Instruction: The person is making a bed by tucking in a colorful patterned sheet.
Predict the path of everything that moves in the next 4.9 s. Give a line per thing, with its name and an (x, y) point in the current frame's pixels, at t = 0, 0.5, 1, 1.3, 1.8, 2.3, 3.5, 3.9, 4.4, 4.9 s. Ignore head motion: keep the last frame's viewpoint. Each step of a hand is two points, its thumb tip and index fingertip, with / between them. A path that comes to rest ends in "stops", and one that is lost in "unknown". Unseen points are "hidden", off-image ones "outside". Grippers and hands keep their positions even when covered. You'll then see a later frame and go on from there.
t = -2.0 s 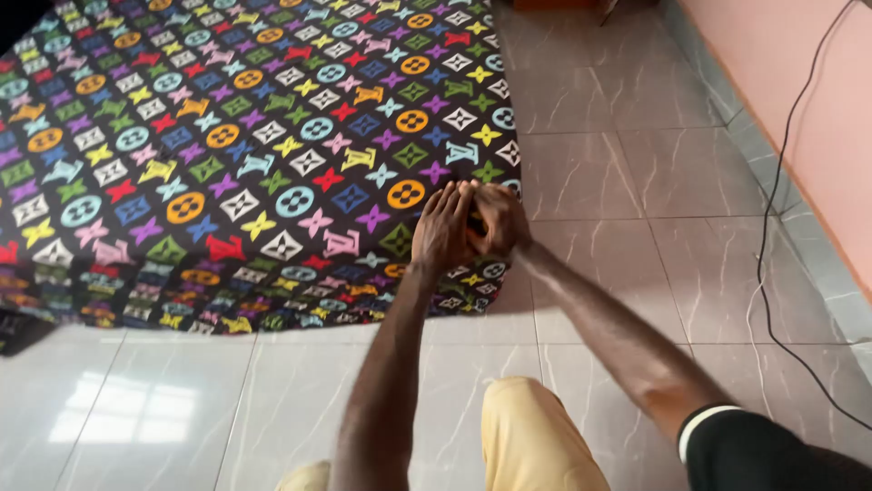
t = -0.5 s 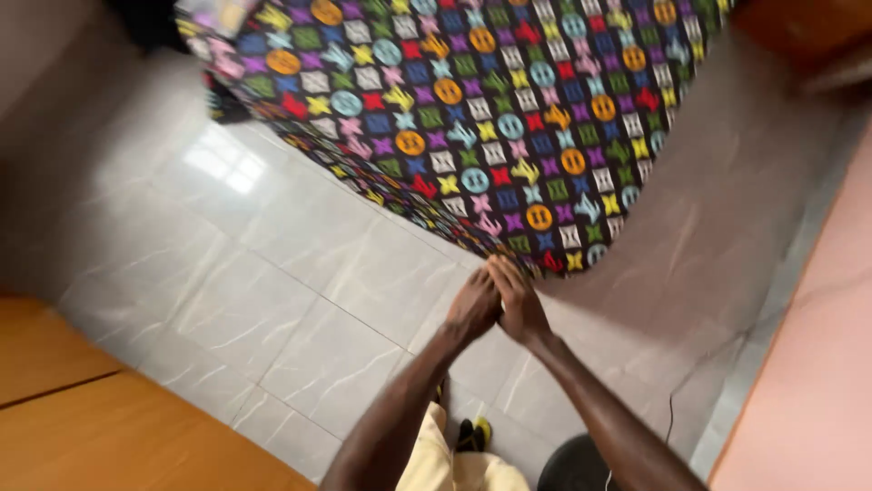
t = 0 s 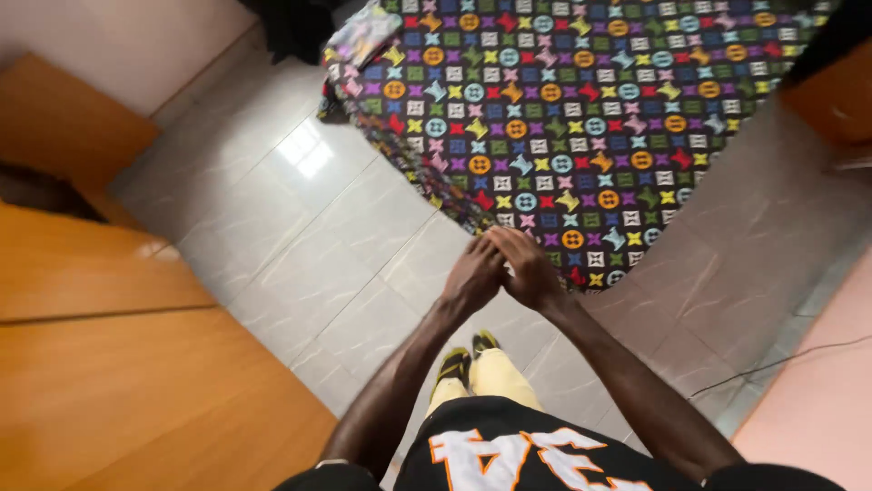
left hand: (504, 278)/(509, 256) (484, 166)/(488, 130) (385, 97)/(383, 69) (308, 46)/(304, 19) outside outside outside outside outside (348, 42)/(352, 50)
right hand: (499, 265)/(492, 231) (486, 162)/(482, 121) (384, 91)/(365, 55) (309, 33)/outside outside outside outside outside outside (361, 56)/(379, 66)

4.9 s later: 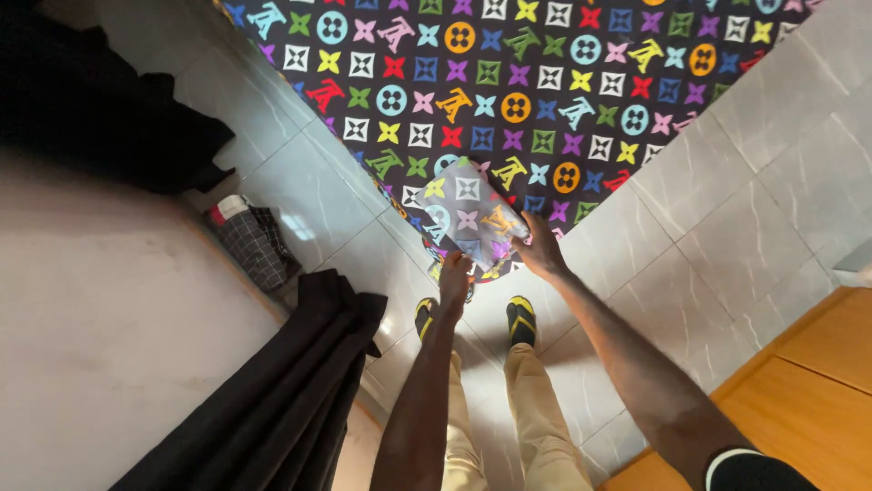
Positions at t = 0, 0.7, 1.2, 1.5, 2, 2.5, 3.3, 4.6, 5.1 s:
folded grey patterned cloth: (476, 214) (472, 244) (454, 251) (403, 175) outside outside outside outside outside
left hand: (469, 258)/(469, 254) (467, 253)/(462, 240) (440, 266)/(435, 232) (387, 208)/(389, 184) (288, 26)/(303, 33) outside outside outside outside
right hand: (511, 238)/(525, 210) (499, 249)/(496, 238) (495, 213)/(477, 216) (436, 138)/(429, 136) outside outside outside outside outside

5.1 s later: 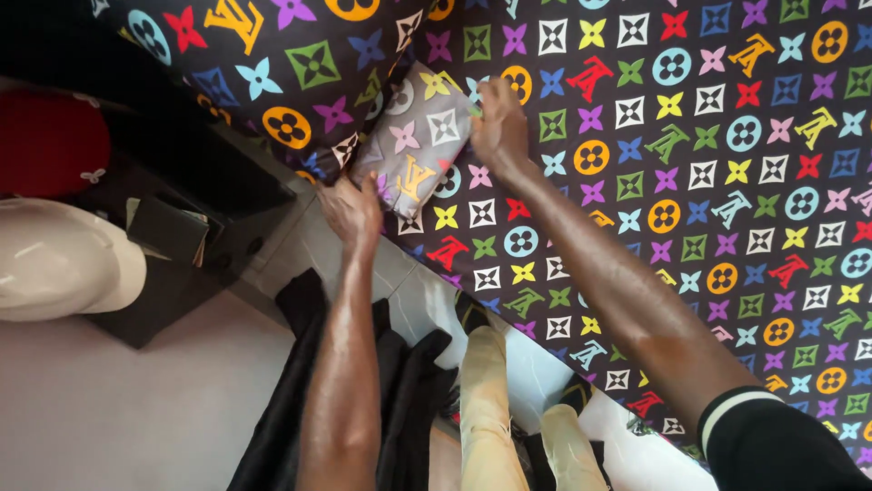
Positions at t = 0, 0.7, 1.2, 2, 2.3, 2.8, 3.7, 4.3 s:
folded grey patterned cloth: (416, 140) (423, 139) (411, 144) (355, 109) (358, 129) (302, 39) (329, 34) (314, 42)
black colorful patterned pillow: (266, 65) (266, 65) (266, 65) (160, 16) hidden hidden hidden hidden
left hand: (380, 177)/(352, 166) (413, 205)/(376, 182) (371, 173)/(355, 169) (225, 51)/(164, 16) (171, 9)/outside (188, 8)/outside (237, 42)/(163, 16) (220, 35)/(186, 10)
right hand: (476, 115)/(480, 87) (451, 165)/(481, 135) (421, 159)/(426, 152) (385, 114)/(378, 101) (387, 121)/(384, 115) (387, 137)/(386, 136) (392, 43)/(384, 54) (359, 16)/(346, 8)

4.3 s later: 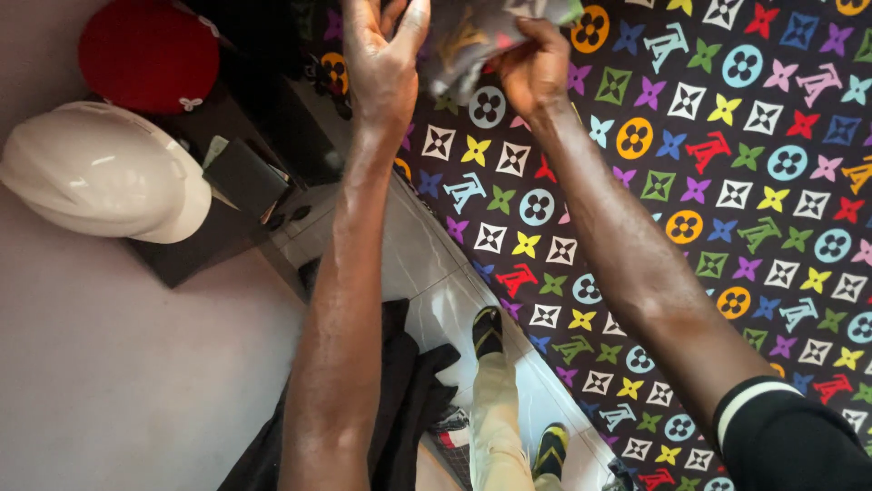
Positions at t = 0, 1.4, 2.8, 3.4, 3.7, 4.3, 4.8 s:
black colorful patterned bed sheet: (708, 205) (708, 205) (723, 302) (722, 342) (745, 371) (784, 392) (747, 401)
left hand: outside (485, 197)/(459, 173) (613, 385)/(624, 322) (655, 469)/(685, 440) outside/(706, 489) outside/(708, 480) (740, 473)/(757, 442)
right hand: (524, 20)/(511, 8) (517, 135)/(555, 90) (642, 378)/(676, 344) (670, 465)/(701, 437) outside outside (719, 460)/(752, 452)

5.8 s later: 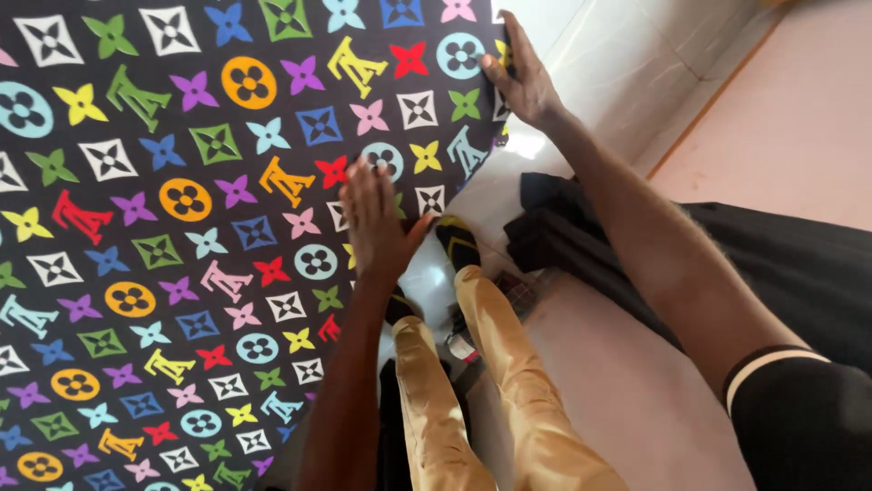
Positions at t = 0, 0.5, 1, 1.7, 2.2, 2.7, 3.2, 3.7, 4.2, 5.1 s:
black colorful patterned bed sheet: (218, 205) (179, 203) (173, 132) (100, 112) (82, 112) (208, 130) (236, 136) (235, 90) (311, 84) (351, 68)
left hand: (429, 213)/(376, 166) (457, 169)/(436, 108) (435, 115)/(316, 52) (436, 108)/(321, 55) (422, 95)/(325, 55) (430, 82)/(327, 29) (422, 94)/(323, 16) (466, 104)/(460, 131) (503, 77)/(498, 85) (500, 39)/(504, 49)
right hand: (486, 61)/(505, 14) (487, 52)/(510, 5) (482, 50)/(505, 3) (483, 64)/(506, 15) (482, 58)/outside outside outside outside outside outside

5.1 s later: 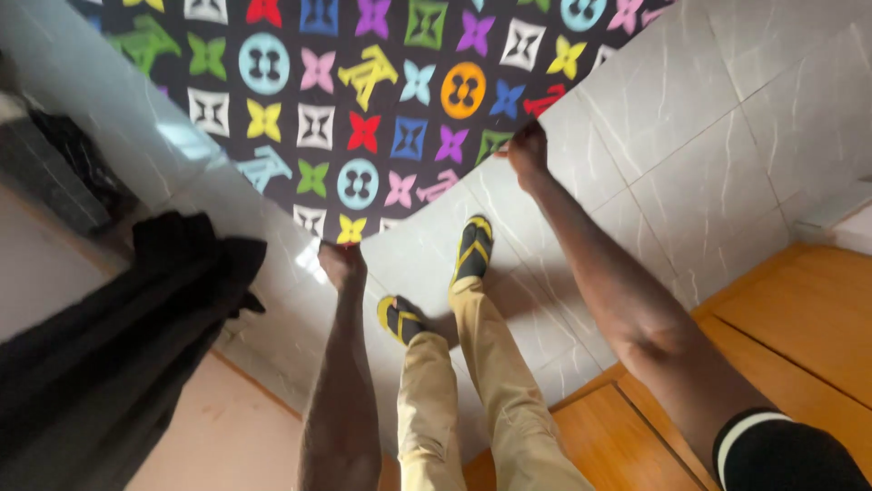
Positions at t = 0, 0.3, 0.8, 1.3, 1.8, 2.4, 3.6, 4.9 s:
black colorful patterned bed sheet: (368, 89) (387, 104) (396, 91) (414, 82) (393, 77) (403, 82) (383, 72) (361, 72)
left hand: (358, 237)/(349, 239) (362, 227)/(350, 231) (412, 226)/(404, 213) (410, 192)/(408, 191) (409, 201)/(404, 177) (397, 204)/(382, 188) (412, 193)/(400, 173) (435, 181)/(437, 148)
right hand: (505, 121)/(507, 119) (508, 132)/(512, 118) (491, 153)/(492, 138) (442, 177)/(437, 152) (423, 186)/(430, 154) (411, 197)/(416, 168) (423, 195)/(410, 176) (439, 160)/(447, 124)

